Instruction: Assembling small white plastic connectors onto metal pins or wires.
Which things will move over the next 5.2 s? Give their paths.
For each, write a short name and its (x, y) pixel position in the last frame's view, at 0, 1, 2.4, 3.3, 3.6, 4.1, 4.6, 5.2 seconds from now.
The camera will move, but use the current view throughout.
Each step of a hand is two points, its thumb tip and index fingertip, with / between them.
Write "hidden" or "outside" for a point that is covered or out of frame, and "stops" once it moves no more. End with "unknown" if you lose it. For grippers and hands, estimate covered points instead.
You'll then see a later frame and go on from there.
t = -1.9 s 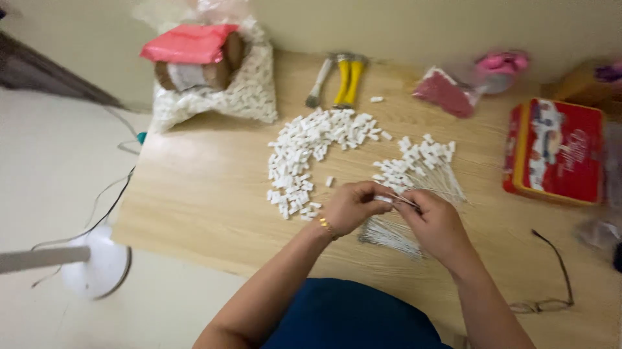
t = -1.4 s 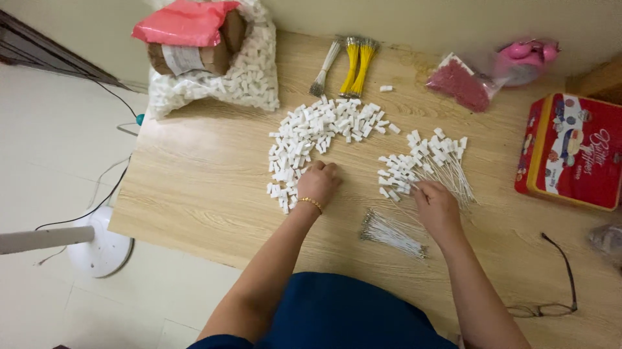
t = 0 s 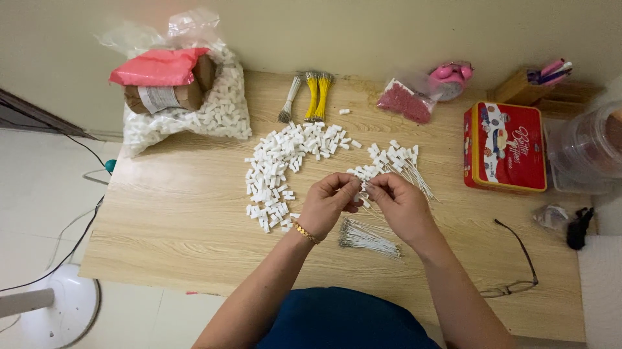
small bunch of thin white wires: (381, 188) (383, 191) (383, 200) (379, 199) (374, 201) (376, 192) (383, 194) (378, 196)
white plastic connector: hidden hidden hidden hidden hidden (334, 188) (349, 187) (350, 189)
left hand: (355, 182)/(358, 184) (346, 173)/(347, 183) (314, 195)/(310, 186) (278, 197)/(278, 195) (289, 208)/(281, 204) (337, 195)/(333, 183) (342, 190)/(344, 180) (344, 191)/(345, 180)
right hand: (372, 190)/(369, 188) (367, 191)/(366, 191) (378, 203)/(377, 204) (369, 201)/(369, 190) (363, 204)/(361, 201) (365, 197)/(363, 194) (369, 196)/(370, 194) (366, 199)/(366, 199)

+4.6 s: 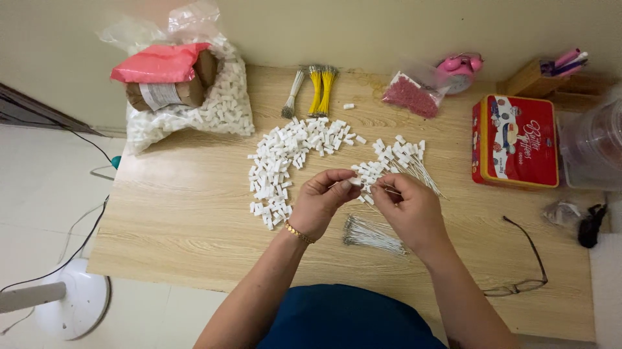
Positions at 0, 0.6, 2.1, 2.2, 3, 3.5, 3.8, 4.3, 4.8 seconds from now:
small bunch of thin white wires: (389, 189) (384, 191) (374, 194) (374, 192) (380, 190) (383, 192) (380, 190) hidden hidden
white plastic connector: hidden hidden hidden (316, 194) (350, 177) (357, 182) (357, 181) hidden hidden
left hand: (348, 185)/(349, 174) (350, 186)/(350, 175) (305, 214)/(303, 209) (318, 199)/(315, 196) (346, 177)/(344, 170) (355, 182)/(351, 176) (358, 183)/(352, 180) (323, 202)/(317, 193) (289, 232)/(288, 225)
right hand: (374, 191)/(375, 189) (372, 194)/(372, 194) (371, 193)/(369, 188) (365, 192)/(364, 190) (369, 191)/(370, 187) (374, 192)/(373, 188) (373, 189)/(373, 190) (378, 197)/(378, 195) (357, 235)/(360, 224)

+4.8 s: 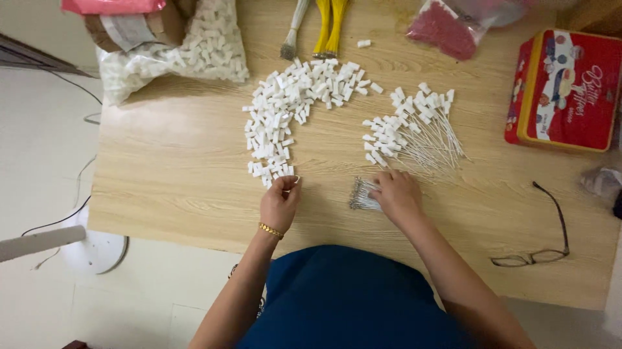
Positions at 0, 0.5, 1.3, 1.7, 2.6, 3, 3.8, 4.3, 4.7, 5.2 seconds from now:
thick bunch of metal-tipped white wires: hidden hidden (399, 180) (430, 185) (365, 161) (357, 169) (361, 172) (360, 165) (355, 173) (394, 162)
loose bundle of white wires: (371, 196) (371, 196) (395, 219) (371, 221) (347, 225) stops
white plastic connector: hidden hidden hidden hidden (328, 150) (330, 158) (337, 162) (337, 164) (335, 172) (356, 159)
left hand: (300, 189)/(298, 182) (292, 159)/(286, 146) (378, 218)/(386, 199) (365, 225)/(365, 220) (326, 150)/(326, 144) (325, 154)/(328, 146) (330, 154)/(333, 152) (339, 159)/(337, 156) (345, 170)/(339, 169) (300, 162)/(292, 154)
right hand: (372, 195)/(378, 183) (377, 195)/(384, 191) (393, 175)/(390, 176) (440, 163)/(439, 172) (351, 165)/(349, 170) (344, 176)/(350, 176) (350, 179)/(352, 183) (347, 178)/(356, 180) (349, 185)/(358, 184) (389, 166)/(394, 173)

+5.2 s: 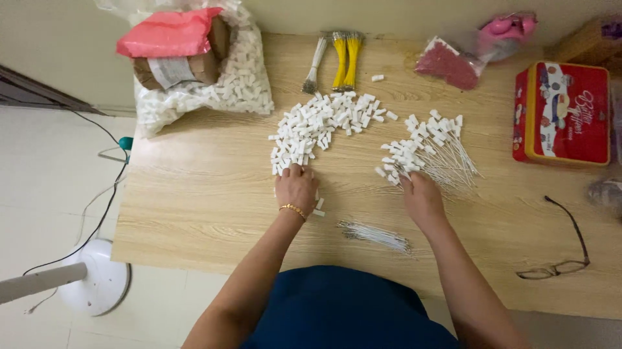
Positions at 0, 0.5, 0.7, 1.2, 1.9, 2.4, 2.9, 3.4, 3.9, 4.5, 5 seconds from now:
thick bunch of metal-tipped white wires: (406, 175) (396, 169) (399, 169) (398, 173) (393, 177) (391, 172) (382, 171) (397, 166) (397, 170) stops
white plastic connector: hidden hidden hidden hidden hidden hidden hidden hidden (345, 167) (363, 173) (363, 173)
left hand: (315, 180)/(307, 173) (318, 178)/(317, 178) (321, 174)/(323, 173) (363, 166)/(366, 158) (355, 155)/(354, 162) (361, 159)/(357, 167) (340, 163)/(334, 155) (321, 198)/(315, 198) (344, 170)/(347, 158) (360, 178)/(365, 164) (355, 173)/(365, 165)
right hand: (402, 180)/(407, 186) (387, 176)/(390, 182) (382, 179)/(386, 179) (378, 185)/(380, 182) (384, 184)/(387, 182) (384, 182)/(387, 179) (381, 180)/(383, 176) (394, 171)/(393, 178) (377, 183)/(379, 178) (384, 181)/(383, 177) (387, 182)/(389, 179)

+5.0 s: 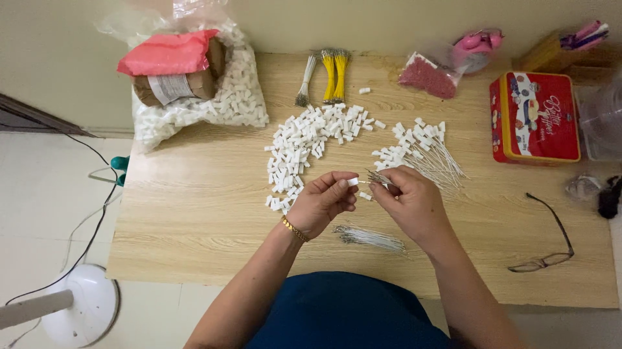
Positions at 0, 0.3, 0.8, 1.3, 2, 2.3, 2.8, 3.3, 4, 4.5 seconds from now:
thick bunch of metal-tipped white wires: (382, 180) (377, 181) (373, 180) (383, 181) (389, 169) (384, 182) (382, 174) (384, 174) (387, 177) (391, 176)
left hand: (344, 181)/(353, 174) (347, 180)/(354, 175) (349, 179)/(355, 175) (315, 189)/(315, 184) (338, 185)/(343, 179) (357, 184)/(358, 177) (356, 186)/(358, 181) (355, 181)/(360, 183) (350, 183)/(358, 172) (348, 177)/(350, 169)
right hand: (373, 187)/(376, 184) (372, 189)/(372, 185) (373, 187)/(373, 183) (381, 189)/(382, 190) (385, 175)/(385, 168) (372, 192)/(373, 191) (376, 183)/(374, 193) (378, 177)/(373, 189) (377, 187)/(375, 188) (376, 187)/(381, 183)

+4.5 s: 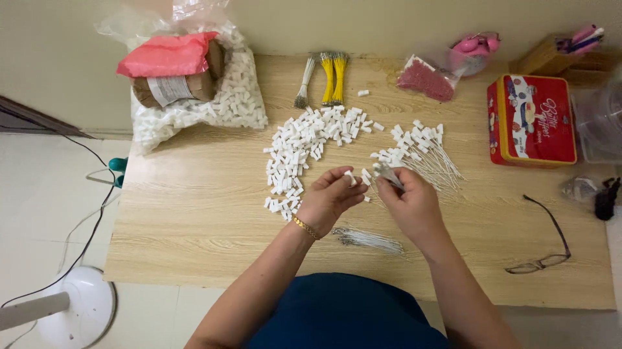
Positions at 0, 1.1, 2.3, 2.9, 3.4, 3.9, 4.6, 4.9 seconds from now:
thick bunch of metal-tipped white wires: (390, 175) (371, 182) (388, 178) (379, 185) (382, 182) (376, 181) (372, 184) (365, 195)
white plastic connector: hidden hidden hidden (339, 181) (349, 183) (349, 184) (351, 188) (353, 195)
left hand: (347, 176)/(349, 168) (353, 181)/(350, 174) (306, 233)/(309, 222) (337, 181)/(339, 171) (339, 175)/(354, 174) (336, 175)/(350, 177) (341, 177)/(349, 183) (345, 187)/(348, 194)
right hand: (375, 186)/(381, 182) (364, 189)/(368, 185) (384, 186)/(384, 185) (364, 193)/(366, 187) (370, 191)/(373, 187) (368, 191)/(373, 190) (366, 196)/(367, 193) (363, 202)/(365, 195)

